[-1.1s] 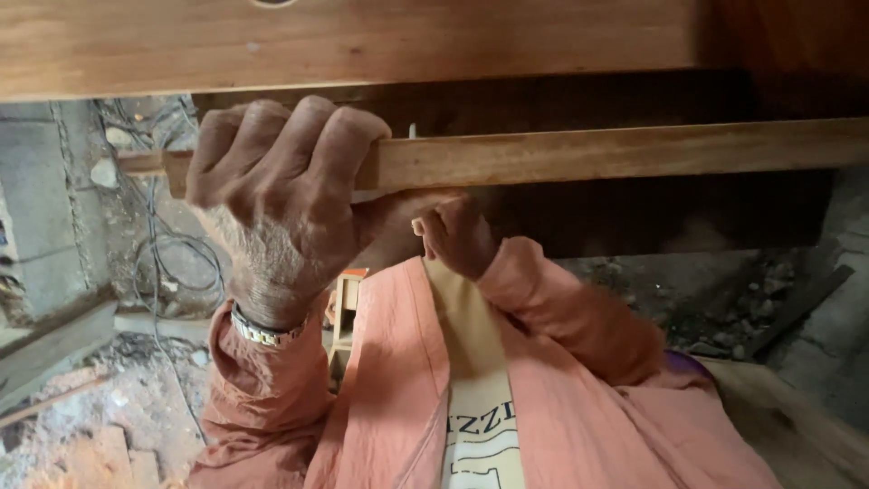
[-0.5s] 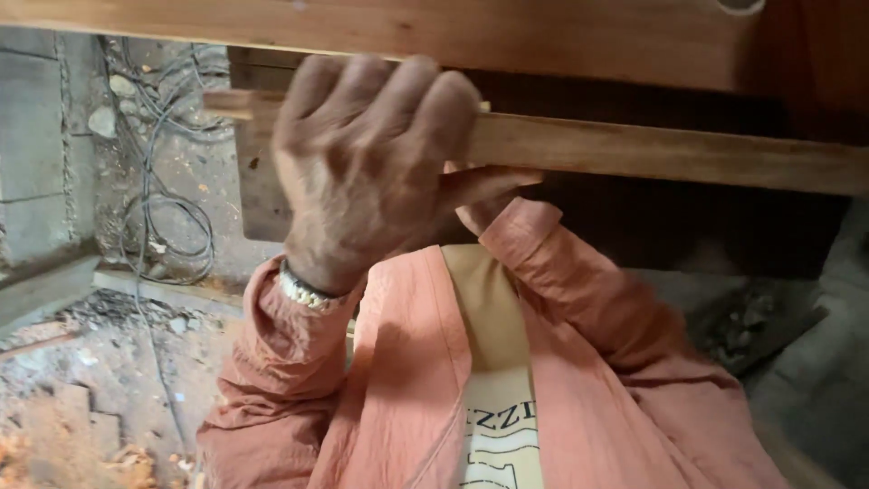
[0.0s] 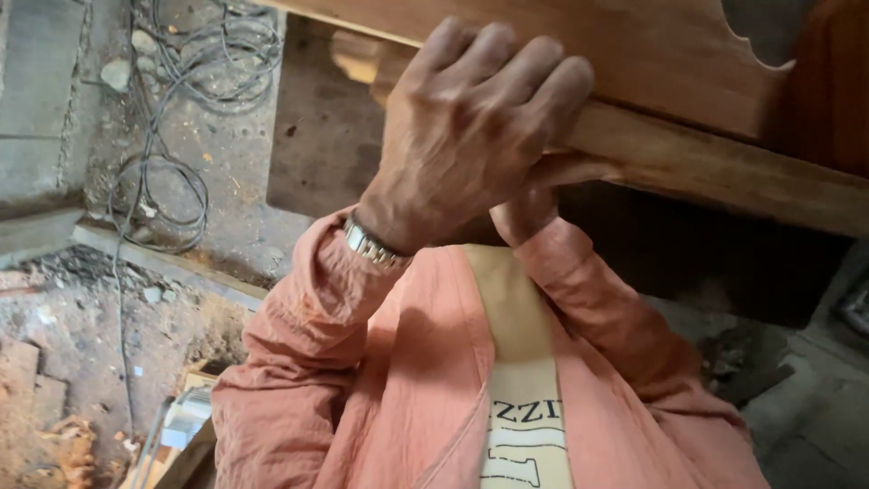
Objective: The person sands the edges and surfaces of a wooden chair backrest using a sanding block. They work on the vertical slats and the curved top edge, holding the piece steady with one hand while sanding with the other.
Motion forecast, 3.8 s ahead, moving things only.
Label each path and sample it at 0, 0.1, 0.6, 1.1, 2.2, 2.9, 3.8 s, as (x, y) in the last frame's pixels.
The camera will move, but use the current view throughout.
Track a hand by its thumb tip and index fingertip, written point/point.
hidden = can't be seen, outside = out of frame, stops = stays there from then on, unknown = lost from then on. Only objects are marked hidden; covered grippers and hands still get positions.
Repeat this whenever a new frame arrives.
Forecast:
wooden slatted chair backrest: (638, 152) (628, 155) (629, 162) (634, 150) (628, 155) (641, 159) (659, 148)
left hand: (647, 170)/(556, 97) (642, 169)/(552, 91) (632, 182)/(542, 96) (650, 157)/(568, 71) (649, 166)/(565, 75) (648, 179)/(557, 84) (662, 151)/(562, 79)
right hand: (486, 192)/(487, 181) (489, 194)/(490, 186) (502, 178)/(504, 180) (595, 145)/(622, 113) (505, 168)/(508, 178) (550, 149)/(570, 120) (543, 182)/(541, 189)

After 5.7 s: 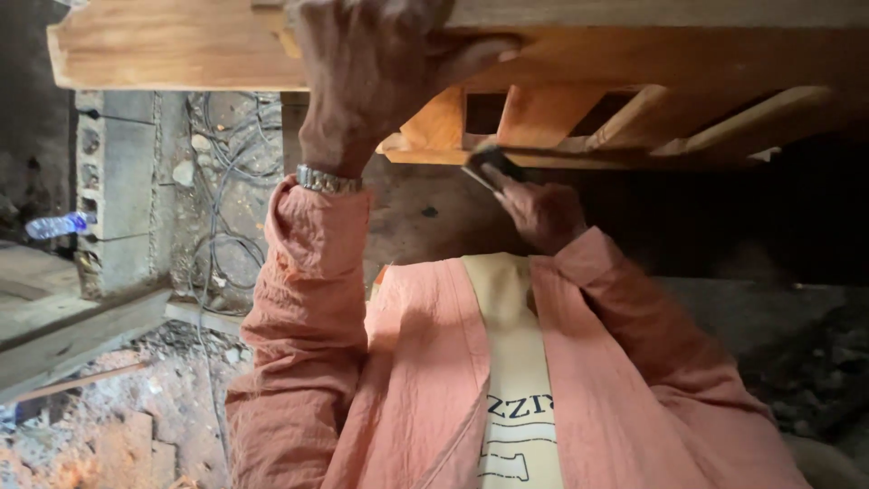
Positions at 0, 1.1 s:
wooden slatted chair backrest: (584, 79) (633, 61)
dark sanding block: (492, 167) (466, 147)
left hand: (523, 43)/outside (536, 41)/(441, 11)
right hand: (500, 198)/(486, 166) (485, 169)/(459, 158)

